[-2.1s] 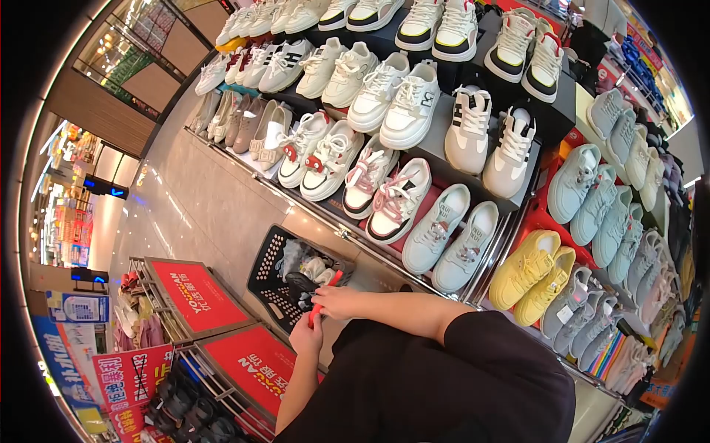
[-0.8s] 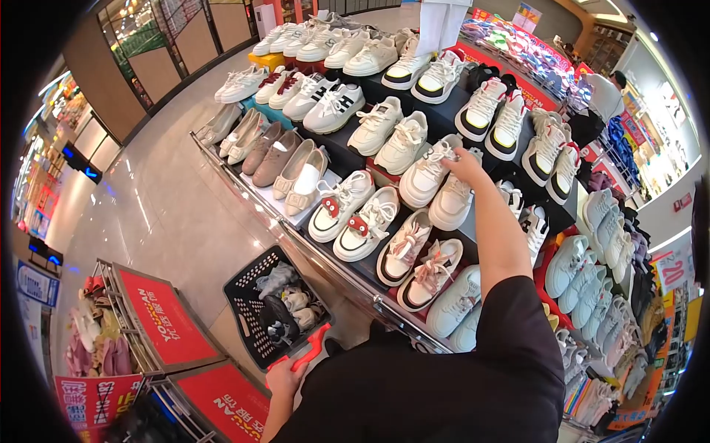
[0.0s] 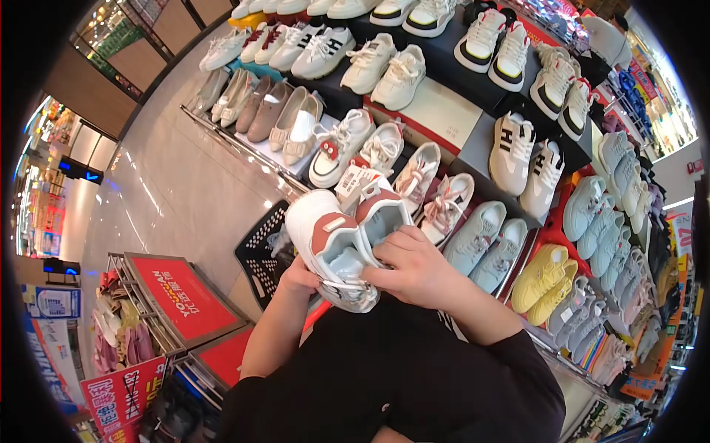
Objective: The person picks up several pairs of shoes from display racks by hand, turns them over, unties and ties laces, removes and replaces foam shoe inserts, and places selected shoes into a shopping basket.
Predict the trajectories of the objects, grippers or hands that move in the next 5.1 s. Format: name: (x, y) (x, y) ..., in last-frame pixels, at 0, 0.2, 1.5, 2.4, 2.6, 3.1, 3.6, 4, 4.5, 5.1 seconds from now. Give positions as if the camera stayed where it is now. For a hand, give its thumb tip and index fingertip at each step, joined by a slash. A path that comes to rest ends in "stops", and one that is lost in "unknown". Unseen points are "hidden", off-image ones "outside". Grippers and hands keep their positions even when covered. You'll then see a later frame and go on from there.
white sneaker with N logo (right foot): (333, 248) (325, 256) (369, 237) (382, 246) (390, 253) (374, 234) (404, 212) (397, 200) (394, 196) (358, 213)
white sneaker with N logo (left foot): (383, 219) (384, 223) (427, 209) (407, 185) (381, 190) (394, 195) (445, 210) (441, 204) (436, 189) (447, 212)
left hand: (315, 277)/(344, 227) (312, 249)/(344, 218) (359, 271)/(363, 214) (393, 266)/(362, 221) (404, 275)/(376, 236) (367, 250)/(345, 214) (378, 196)/(361, 166) (379, 180)/(375, 177) (409, 224)/(384, 196) (330, 208)/(366, 202)
right hand: (381, 280)/(374, 275) (384, 297)/(361, 281) (426, 222)/(438, 179) (416, 213)/(410, 193) (398, 212)/(384, 196) (411, 176)/(379, 156) (438, 160)/(441, 153) (461, 212)/(474, 182) (424, 223)/(463, 189) (477, 211)/(440, 199)

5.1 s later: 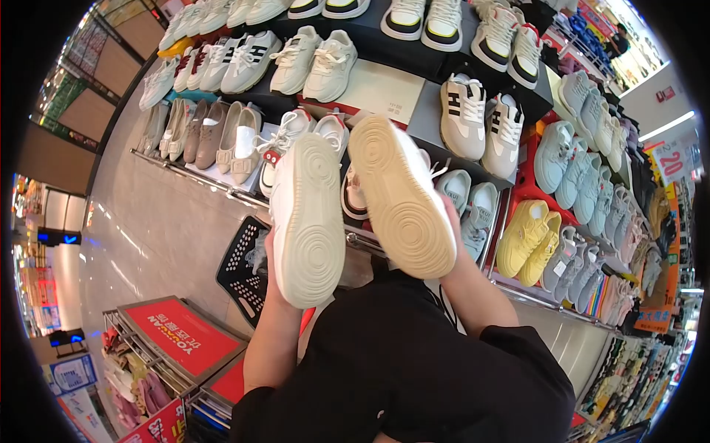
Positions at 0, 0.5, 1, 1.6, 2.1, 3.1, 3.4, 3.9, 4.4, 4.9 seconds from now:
black shopping basket with red handle: (248, 268) (248, 268) (248, 268) (248, 268) (248, 268) (248, 268) (248, 268) (248, 268) (239, 297) (237, 296)
white sneaker with N logo (right foot): (307, 219) (313, 223) (281, 243) (287, 222) (322, 199) (353, 210) (358, 216) (373, 216) (284, 241) (279, 301)
white sneaker with N logo (left foot): (402, 196) (353, 219) (344, 217) (322, 203) (366, 191) (385, 208) (387, 217) (376, 197) (271, 283) (237, 294)
left hand: (276, 223)/(311, 207) (289, 241)/(296, 222) (248, 262)/(269, 232) (288, 260)/(249, 237) (339, 266)/(298, 242) (334, 225)/(329, 191) (344, 239)/(335, 198) (306, 265)/(313, 226) (281, 335)/(276, 330) (292, 339)/(292, 343)
right hand: (430, 189)/(388, 186) (380, 212)/(369, 193) (380, 201)/(348, 205) (348, 231)/(362, 178) (355, 237)/(378, 174) (387, 209)/(388, 166) (387, 214)/(365, 181) (391, 206)/(377, 180) (282, 254)/(276, 227) (262, 289)/(266, 286)

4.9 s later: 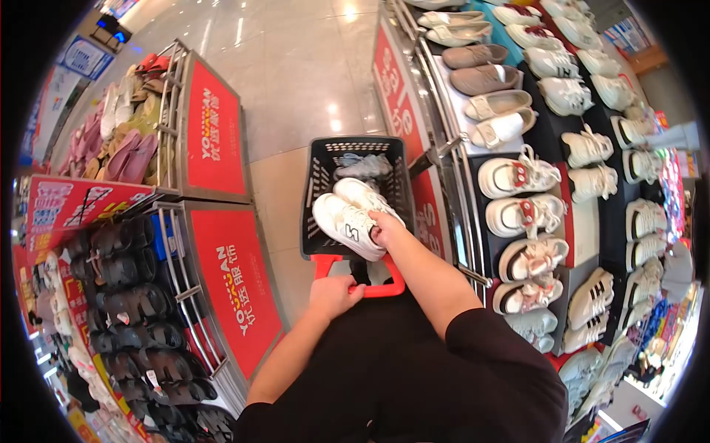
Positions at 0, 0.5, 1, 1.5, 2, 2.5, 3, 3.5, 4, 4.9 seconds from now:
black shopping basket with red handle: (355, 199) (366, 201) (387, 214) (387, 218) (382, 196) (398, 171) (407, 151) (398, 137) (374, 126) (383, 111)
white sneaker with N logo (right foot): (347, 226) (376, 204) (394, 131) stops
white sneaker with N logo (left foot): (368, 204) (397, 198) (415, 127) stops
white sneaker with red cartoon charm (left foot): (525, 215) (525, 215) (525, 215) (525, 215) (525, 215) (525, 215) (525, 215) (525, 215) (524, 215) (502, 210)
left hand: (361, 289)/(351, 288) (362, 288)/(351, 288) (363, 282)/(353, 278) (368, 290)/(360, 277) (375, 268)/(363, 250) (404, 237)/(398, 219) (400, 206)/(392, 198) (393, 177)/(384, 172) (382, 169)/(373, 164) (472, 136)/(480, 143)
right hand: (363, 211)/(366, 211) (383, 220)/(382, 220) (389, 293)/(385, 280) (392, 290)/(389, 277) (398, 264)/(399, 250) (449, 222)/(449, 209) (548, 220)/(550, 207) (535, 203)/(541, 191) (528, 193)/(538, 190) (524, 209)/(546, 210)

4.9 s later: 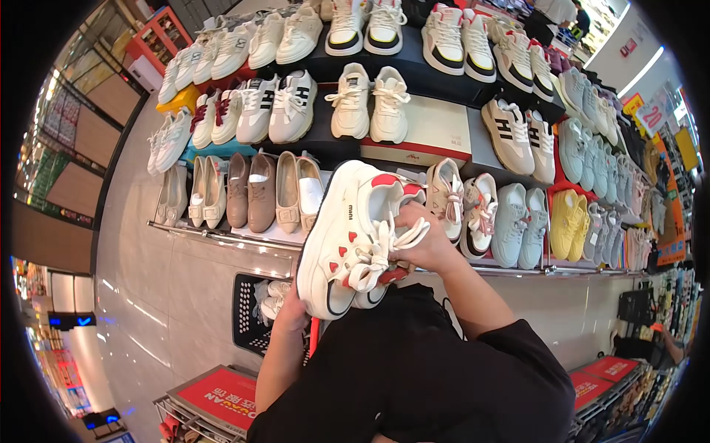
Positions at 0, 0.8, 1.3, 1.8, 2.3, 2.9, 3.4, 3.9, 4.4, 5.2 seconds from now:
white sneaker with red cartoon charm (right foot): (349, 238) (372, 219) (365, 216) (377, 224) (376, 219) (401, 174) (390, 202) (398, 214) (395, 206) (402, 200)
white sneaker with red cartoon charm (left foot): (379, 277) (394, 267) (386, 262) (393, 270) (389, 262) (381, 228) (371, 236) (367, 237) (373, 243) (373, 243)
left hand: (302, 302)/(314, 260) (343, 253)/(348, 242) (336, 242)/(337, 232) (348, 245)/(344, 232) (342, 240)/(340, 228) (361, 269)/(325, 225) (344, 232)/(328, 213) (344, 253)/(336, 234) (409, 252)/(413, 247) (409, 240)/(413, 230)
right hand: (384, 258)/(393, 232) (429, 238)/(411, 223) (420, 227)/(404, 224) (429, 242)/(417, 219) (422, 234)/(425, 226) (412, 227)/(418, 218) (404, 233)/(405, 231) (435, 245)/(430, 234) (421, 256)/(422, 240) (430, 259)/(422, 246)

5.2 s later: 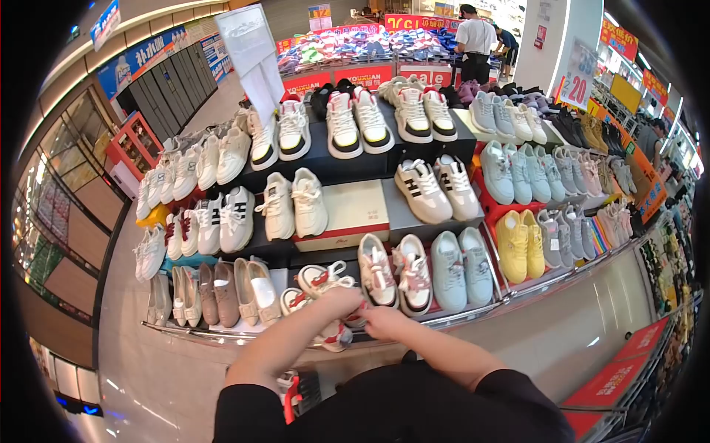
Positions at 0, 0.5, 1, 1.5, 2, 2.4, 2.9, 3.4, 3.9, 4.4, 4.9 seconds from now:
white foam shoe insert: hidden hidden hidden (368, 314) (411, 232) (393, 241) stops
left hand: (347, 314)/(351, 304) (344, 311)/(347, 305) (343, 304)/(341, 294) (361, 316)/(367, 303) (338, 295)/(338, 286) (319, 282)/(317, 277) (322, 283)/(319, 277) (297, 275)/(304, 260) (300, 283)/(310, 266) stops
right hand: (368, 326)/(359, 317) (368, 326)/(351, 305) (370, 332)/(354, 302) (376, 326)/(383, 287) (417, 252)/(428, 244) (360, 308)/(355, 288) (339, 296)/(341, 298) (336, 294)/(339, 295) (334, 293)/(338, 292) stops

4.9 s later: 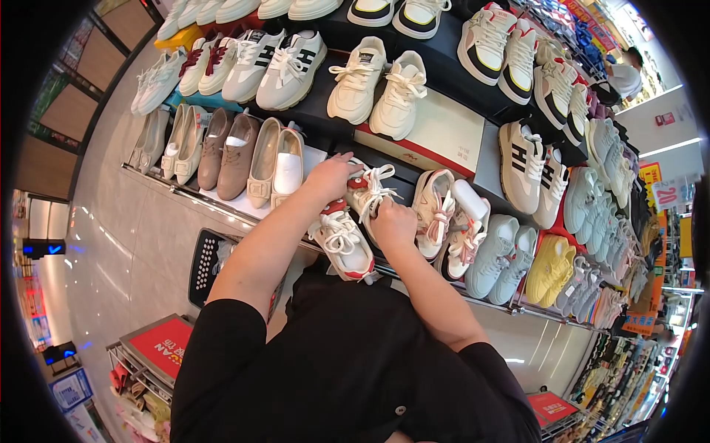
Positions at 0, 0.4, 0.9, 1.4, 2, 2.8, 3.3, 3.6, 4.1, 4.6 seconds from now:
white sneaker with red cartoon charm (left foot): (343, 240) (343, 240) (343, 240) (343, 240) (336, 230) (337, 228) (336, 223) (336, 224) (341, 230) (345, 233)
long white foam shoe insert: hidden (384, 218) (381, 223) (466, 198) stops
white foam shoe insert: hidden hidden hidden hidden hidden hidden hidden hidden (371, 253) (432, 162)
left hand: (339, 185)/(361, 167) (341, 188)/(359, 167) (340, 184)/(360, 168) (336, 182)/(346, 164) (340, 246)/(337, 222) (336, 238)/(333, 220) (342, 239)/(337, 221) (346, 240)/(340, 222) (341, 238)/(335, 224) (348, 240)/(339, 225)
right hand: (373, 213)/(385, 213) (390, 228)/(403, 223) (381, 234)/(395, 226) (483, 224)/(510, 209) (357, 262)/(368, 257) (359, 261)/(363, 252) (352, 262)/(363, 241) (351, 259)/(363, 236) (363, 267)/(374, 235) (371, 254)/(376, 243)

